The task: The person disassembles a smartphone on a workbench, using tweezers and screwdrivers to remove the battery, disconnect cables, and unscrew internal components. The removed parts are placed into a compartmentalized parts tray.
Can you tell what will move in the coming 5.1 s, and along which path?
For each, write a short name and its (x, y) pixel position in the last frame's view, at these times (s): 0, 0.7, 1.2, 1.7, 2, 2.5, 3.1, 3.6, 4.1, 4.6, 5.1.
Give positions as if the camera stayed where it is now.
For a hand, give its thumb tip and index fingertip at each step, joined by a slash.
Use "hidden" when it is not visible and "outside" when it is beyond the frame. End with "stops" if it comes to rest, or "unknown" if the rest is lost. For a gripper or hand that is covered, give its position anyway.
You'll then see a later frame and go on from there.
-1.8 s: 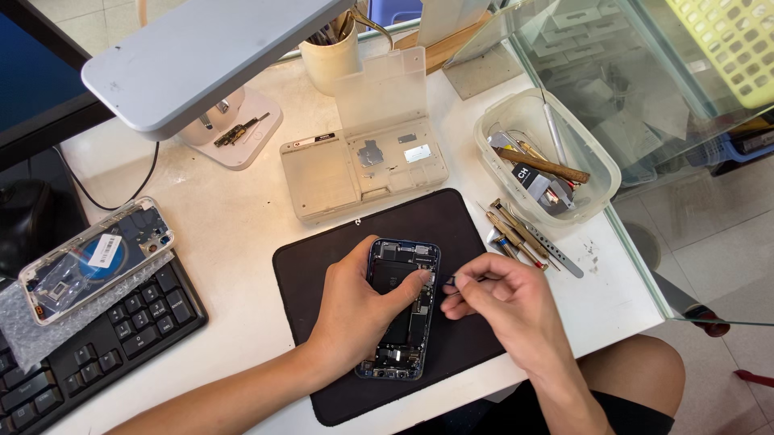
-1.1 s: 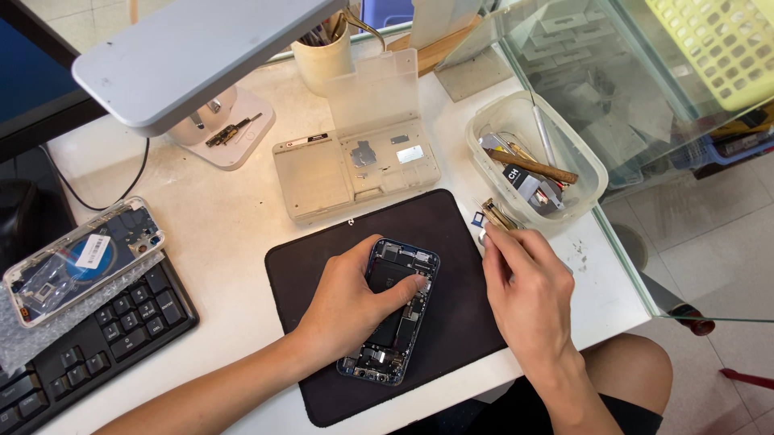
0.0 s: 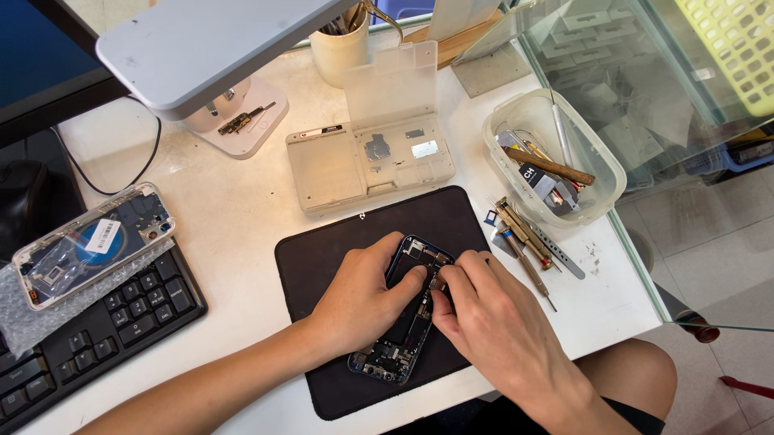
left hand: (424, 270)/(410, 273) (431, 268)/(418, 269) (410, 277)/(410, 239) (410, 286)/(405, 245) (410, 285)/(404, 251) stops
right hand: (442, 297)/(451, 285) (493, 284)/(479, 271) (499, 285)/(498, 265) (446, 303)/(447, 285) (439, 304)/(439, 288) (439, 311)/(435, 292) (437, 303)/(435, 287) (438, 314)/(437, 293) (440, 301)/(437, 283) (437, 303)/(434, 286) (437, 315)/(431, 294)

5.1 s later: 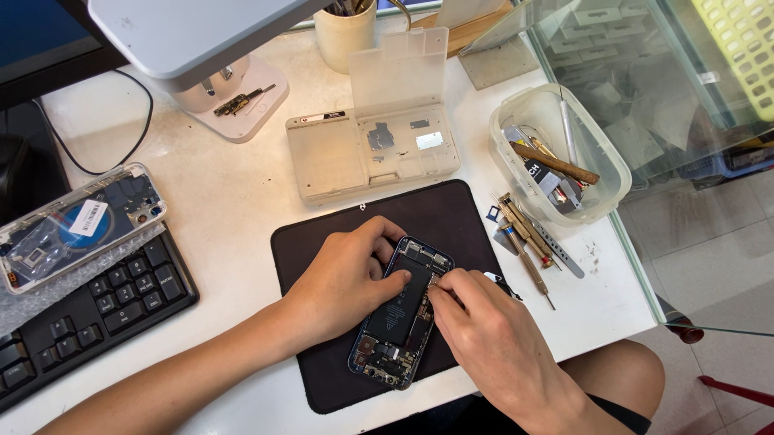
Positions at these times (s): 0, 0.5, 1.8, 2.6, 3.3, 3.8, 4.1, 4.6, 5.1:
opened blue smartphone: (400, 313) (403, 311) (400, 312) (386, 304) (385, 297) stops
curved metal tweezers: (554, 247) (554, 247) (554, 247) (554, 247) (554, 247) (554, 247) (560, 242) (562, 244) (523, 316)
left hand: (408, 278)/(401, 242) (406, 276)/(399, 242) (405, 278)/(399, 236) (384, 345)/(418, 257) (426, 337)/(422, 306) stops
right hand: (438, 309)/(433, 287) (441, 311)/(439, 291) (459, 289)/(458, 269) (523, 286)/(526, 265) (514, 288)/(512, 270) (553, 243)/(557, 223) (554, 241)/(557, 223) (558, 250)/(569, 240) (543, 327)/(518, 302)

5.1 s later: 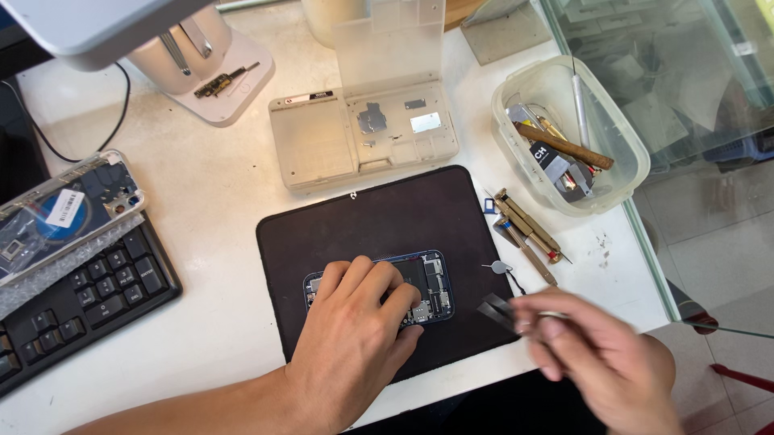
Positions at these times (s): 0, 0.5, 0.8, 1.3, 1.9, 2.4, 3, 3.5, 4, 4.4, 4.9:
curved metal tweezers: (522, 317) (484, 322) (485, 328) (471, 338) (472, 335) (511, 338) (508, 331) (517, 329) (517, 332) (515, 329) (500, 325)
small silver SIM reader module: (421, 311) (421, 311) (421, 311) (421, 311) (420, 316) (414, 331) (301, 181) (364, 164) (414, 151) (447, 142) (444, 147)
left hand: (417, 337)/(410, 310) (415, 340)/(410, 309) (415, 341)/(412, 309) (416, 341)/(411, 311) (422, 341)/(416, 317) (426, 345)/(421, 338) (288, 183)/(287, 168) (444, 131)/(442, 131) (449, 131)/(451, 125) (447, 132)/(445, 127) (379, 354)/(372, 248)
right hand: (545, 328)/(518, 301) (490, 340)/(478, 303) (480, 351)/(475, 318) (473, 361)/(467, 324) (471, 346)/(463, 318) (501, 338)/(496, 308) (504, 331)/(497, 303) (504, 330)/(495, 303) (503, 334)/(497, 305) (503, 331)/(497, 302) (491, 329)/(492, 299)

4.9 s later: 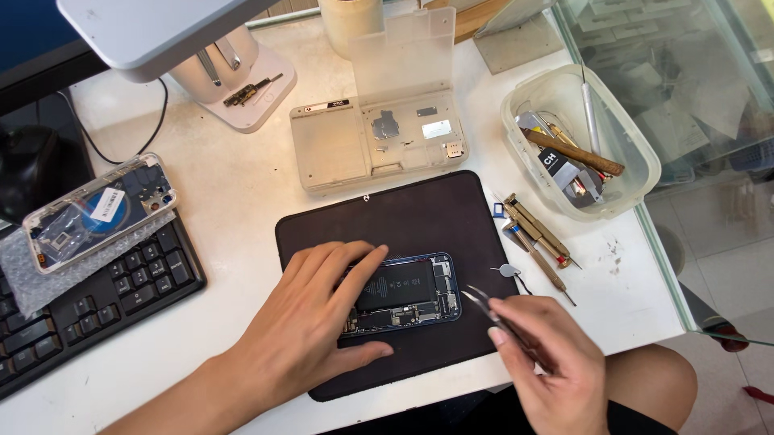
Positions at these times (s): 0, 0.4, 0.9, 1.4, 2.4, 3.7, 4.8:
opened blue smartphone: (393, 296) (392, 311) (396, 313) (396, 314) (394, 314) (396, 314) (404, 312)
curved metal tweezers: (505, 326) (485, 327) (464, 336) (465, 336) (459, 335) (459, 335) (451, 347)
left hand: (389, 349)/(384, 248) (401, 358)/(367, 270) (409, 362)/(372, 270) (409, 363)/(372, 271) (408, 365)/(371, 273) (408, 367)/(371, 275) (388, 364)/(396, 275)
right hand: (499, 332)/(500, 302) (476, 327)/(474, 300) (453, 331)/(455, 305) (453, 332)/(455, 306) (450, 333)/(452, 310) (450, 333)/(452, 308) (450, 360)/(438, 331)

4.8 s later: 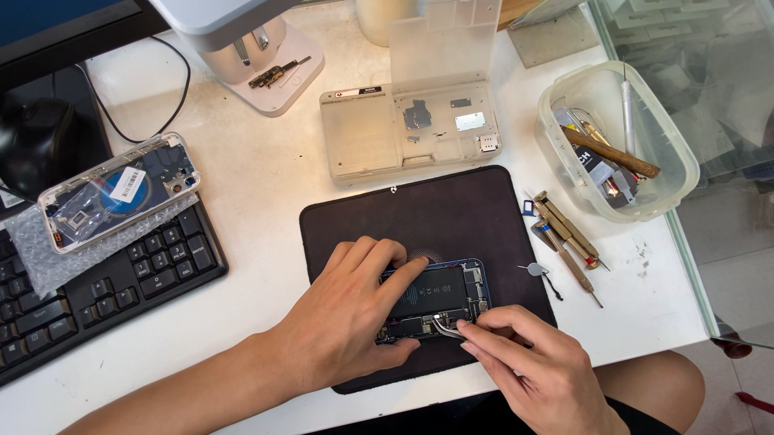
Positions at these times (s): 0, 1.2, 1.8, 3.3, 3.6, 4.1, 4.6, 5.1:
curved metal tweezers: (474, 338) (468, 340) (484, 341) (504, 332) (504, 333) (504, 332) (509, 328) (531, 312)
left hand: (410, 354)/(420, 263) (409, 354)/(417, 265) (366, 368)/(366, 275) (377, 322)/(379, 272) (378, 325)/(384, 274) (356, 321)/(390, 278) (406, 352)/(402, 269) (392, 339)/(439, 256)
right hand: (472, 351)/(462, 322) (463, 353)/(454, 324) (482, 346)/(480, 319) (501, 336)/(498, 308) (499, 338)/(499, 310) (497, 337)/(497, 309) (512, 332)/(510, 311) (532, 315)/(529, 292)

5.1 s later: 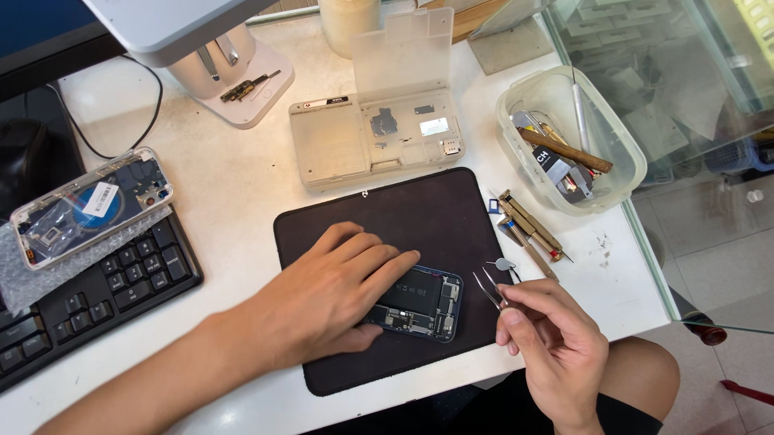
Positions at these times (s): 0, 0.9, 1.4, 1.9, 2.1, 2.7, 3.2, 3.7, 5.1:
black phone battery: (404, 289) (404, 289) (406, 287) (407, 289) (409, 289) (415, 287) (432, 288) (233, 182) (216, 170)
curved metal tweezers: (507, 307) (488, 261) (471, 251) stops
left hand: (373, 337)/(414, 255) (373, 334)/(409, 246) (372, 336)/(408, 242) (371, 336)/(406, 239) (371, 337)/(408, 238) (367, 337)/(408, 230) (405, 303)/(405, 254) (206, 170)/(216, 166) (363, 338)/(398, 245)
right hand: (506, 309)/(503, 287) (462, 283)/(465, 260) (448, 284)/(451, 272) (446, 280)/(454, 274) (448, 282)/(455, 276) (447, 298)/(453, 256) (473, 289)/(476, 261) (494, 276)/(493, 248) (420, 335)/(469, 255)

